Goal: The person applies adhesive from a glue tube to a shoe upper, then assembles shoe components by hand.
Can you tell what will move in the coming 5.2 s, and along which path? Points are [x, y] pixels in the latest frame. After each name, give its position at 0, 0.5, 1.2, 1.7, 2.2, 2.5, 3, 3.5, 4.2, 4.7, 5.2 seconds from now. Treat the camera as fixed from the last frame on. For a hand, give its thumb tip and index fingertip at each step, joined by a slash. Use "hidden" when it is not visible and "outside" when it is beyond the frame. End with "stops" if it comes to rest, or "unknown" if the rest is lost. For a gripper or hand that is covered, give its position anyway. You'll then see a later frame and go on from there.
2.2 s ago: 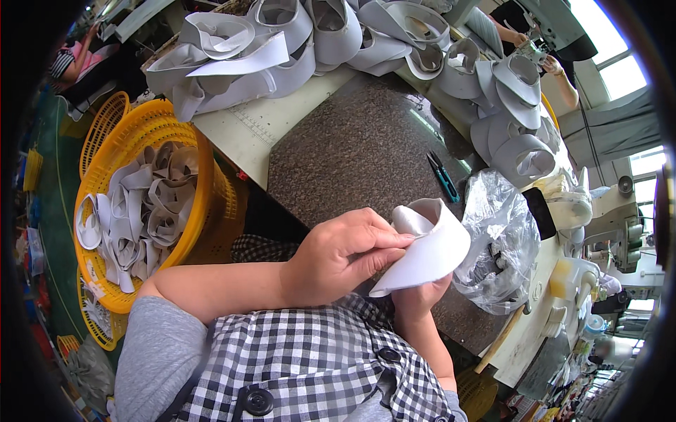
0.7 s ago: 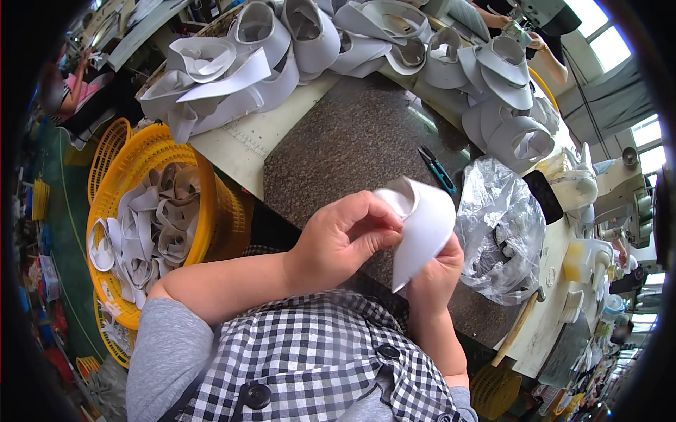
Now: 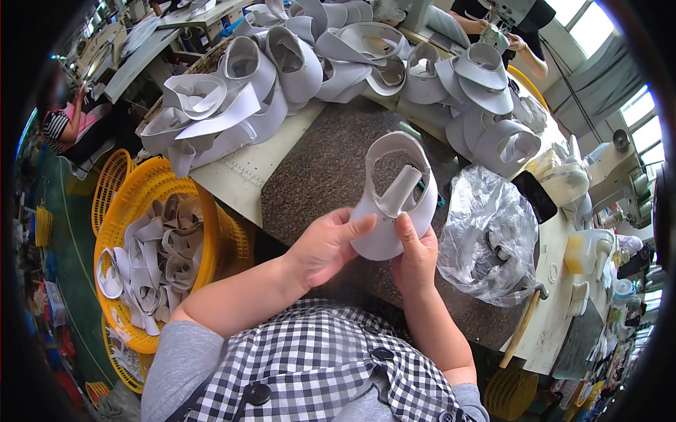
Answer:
white shoe upper: [394, 198] [383, 186] [401, 185] [405, 192] [403, 190] [403, 190] [400, 193] [401, 200] [390, 200] [387, 198] [385, 196]
left hand: [368, 217]/[374, 215] [372, 201]/[366, 185] [375, 205]/[366, 196] [374, 203]/[369, 202] [377, 206]/[371, 206] [372, 210]/[367, 209] [378, 214]/[368, 213] [352, 201]/[352, 195] [373, 208]/[377, 202] [375, 207]/[370, 195] [372, 206]/[370, 192]
right hand: [405, 217]/[397, 204] [391, 209]/[395, 197] [388, 208]/[394, 198] [383, 216]/[388, 207] [388, 213]/[394, 204] [388, 216]/[390, 205] [387, 215]/[391, 205] [403, 212]/[404, 196] [395, 225]/[398, 204] [390, 224]/[395, 204] [388, 217]/[393, 202]

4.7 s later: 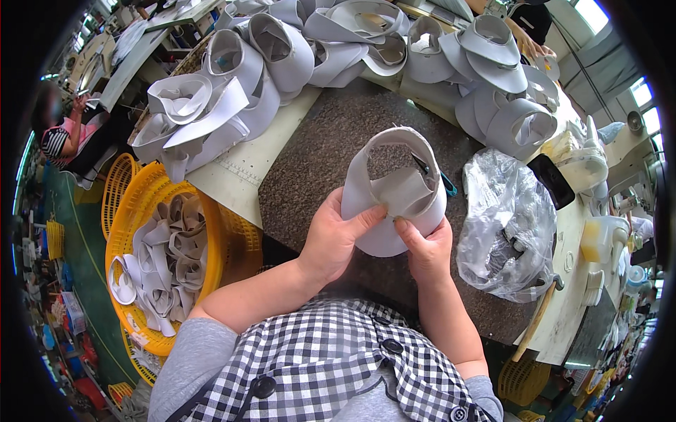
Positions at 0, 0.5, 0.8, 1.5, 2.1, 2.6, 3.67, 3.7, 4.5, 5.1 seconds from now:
white shoe upper: [394, 192] [392, 189] [393, 194] [390, 190] [378, 195] [377, 218] [384, 218] [384, 217] [379, 221] [388, 216]
hammer with wooden handle: [540, 313] [540, 313] [540, 313] [540, 313] [540, 313] [540, 313] [449, 289] [437, 283] [413, 258] [543, 304]
left hand: [380, 205]/[375, 189] [378, 201]/[376, 184] [380, 209]/[385, 190] [387, 214]/[368, 182] [373, 211]/[368, 193] [365, 247]/[375, 232] [373, 234]/[368, 231] [371, 236]/[368, 231] [359, 225]/[372, 224] [389, 248]/[393, 230]
right hand: [397, 222]/[404, 198] [396, 213]/[401, 194] [397, 217]/[402, 197] [396, 215]/[401, 196] [393, 219]/[397, 188] [507, 265]/[520, 250] [447, 298]/[454, 282] [440, 296]/[447, 281] [418, 279]/[425, 267] [538, 307]/[546, 307]

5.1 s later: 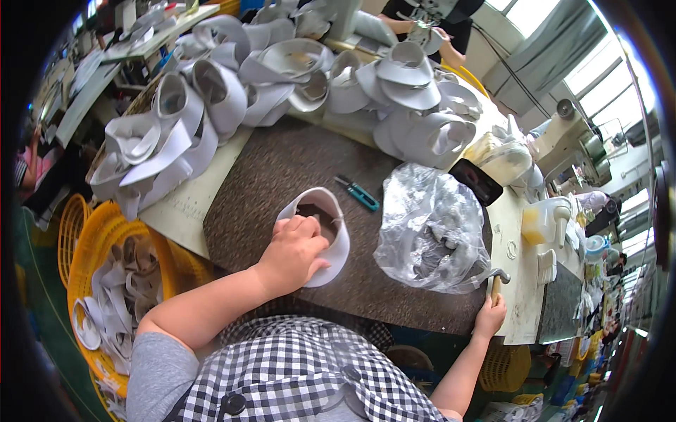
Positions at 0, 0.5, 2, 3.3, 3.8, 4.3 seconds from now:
white shoe upper: [319, 234] [422, 72] [432, 97] stops
hammer with wooden handle: [495, 292] [489, 309] stops
left hand: [325, 263]/[326, 247] [410, 93]/[417, 76] [373, 296]/[386, 266] [357, 302]/[372, 277] [357, 302]/[370, 281] [355, 298]/[366, 282]
right hand: [491, 296]/[499, 294] [475, 294]/[486, 286] [378, 275]/[375, 260] [371, 281]/[346, 275] [375, 285]/[351, 281] [373, 286]/[353, 283]

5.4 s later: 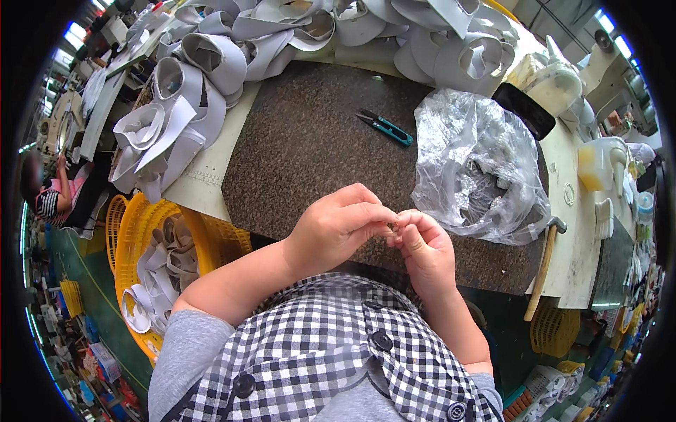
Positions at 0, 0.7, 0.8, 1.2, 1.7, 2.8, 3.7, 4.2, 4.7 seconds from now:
silver rhinestone bow: hidden hidden hidden hidden hidden hidden hidden [464, 193] [484, 205]
small metal clip: hidden [388, 204] [389, 204] [396, 204] [386, 193] [396, 205] [390, 171] stops
small metal clip: hidden [396, 207] [396, 206] [401, 204] [402, 203] [402, 203] [414, 238] [476, 210] [494, 218]
left hand: [386, 231]/[393, 219] [381, 207]/[384, 204] [383, 205]/[386, 202] [388, 203]/[389, 202] [383, 198]/[383, 197] [386, 211]/[390, 205] [375, 170]/[382, 158] [441, 212]/[446, 201] [475, 196]/[472, 191]
right hand: [406, 227]/[396, 223] [399, 211]/[398, 212] [398, 210]/[398, 211] [401, 207]/[400, 210] [405, 204]/[403, 207] [405, 203]/[402, 205] [421, 241]/[422, 232] [482, 213]/[480, 207] [492, 225]/[493, 220]

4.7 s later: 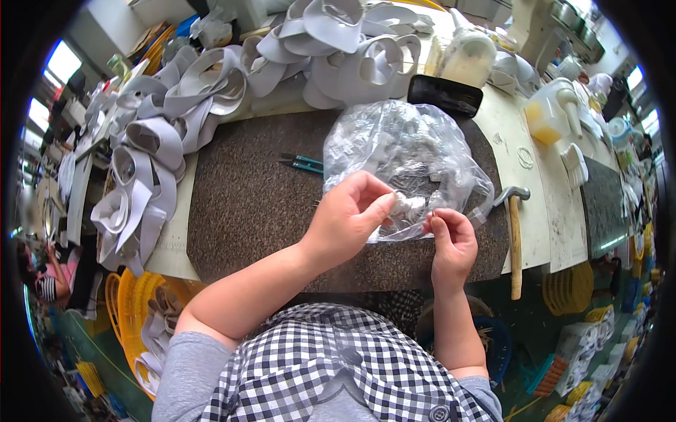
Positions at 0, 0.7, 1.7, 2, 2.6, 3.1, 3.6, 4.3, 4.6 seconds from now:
white shoe upper: [203, 79] [203, 79] [203, 79] [203, 79] [203, 79] [203, 79] [203, 71] [219, 201] [225, 210]
silver rhinestone bow: [407, 206] [348, 243] [356, 253] [346, 263] [349, 266] [322, 260] [308, 240] [298, 244] [288, 250]
small metal clip: [432, 213] [362, 248] [360, 245] hidden hidden hidden hidden hidden hidden
left hand: [393, 201]/[391, 196] [340, 238]/[346, 229] [349, 247]/[351, 236] [346, 255]/[348, 244] [336, 252]/[346, 247] [289, 228]/[294, 220] [227, 74]/[222, 76] [245, 218]/[236, 204] [193, 226]/[187, 215]
right hand: [431, 221]/[432, 215] [368, 252]/[369, 248] [362, 254]/[363, 248] [366, 270]/[364, 261] [360, 260]/[356, 257] [317, 261]/[317, 251] [306, 245]/[305, 236] [301, 250]/[301, 240] [288, 258]/[285, 248]

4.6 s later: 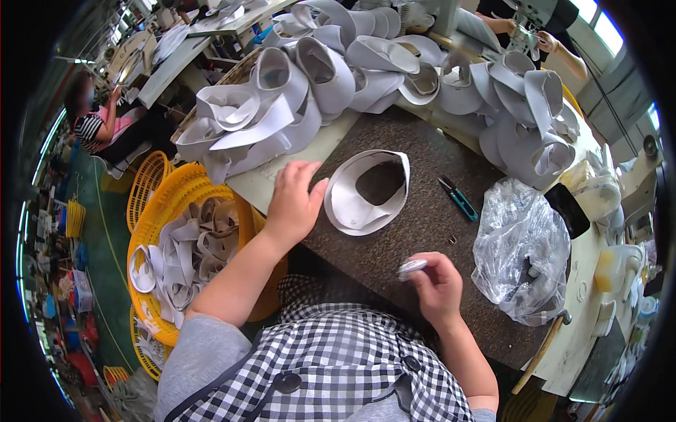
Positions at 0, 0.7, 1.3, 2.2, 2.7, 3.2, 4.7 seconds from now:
white shoe upper: [367, 192] [377, 211] [389, 234] [383, 241] [387, 241] [388, 246] [393, 245]
silver rhinestone bow: [412, 267] [369, 289] [389, 235] [392, 244] [391, 244] [397, 260] [398, 258]
left hand: [324, 184]/[322, 170] [369, 207]/[368, 195] [363, 263]/[362, 254] [362, 264]/[359, 257] [358, 273]/[353, 259] [371, 256]/[378, 253] [382, 269]/[380, 258]
right hand: [406, 274]/[411, 264] [381, 275]/[374, 265] [388, 239]/[390, 229] [393, 246]/[392, 235] [392, 248]/[393, 238] [397, 260]/[399, 250] [394, 259]/[397, 253]

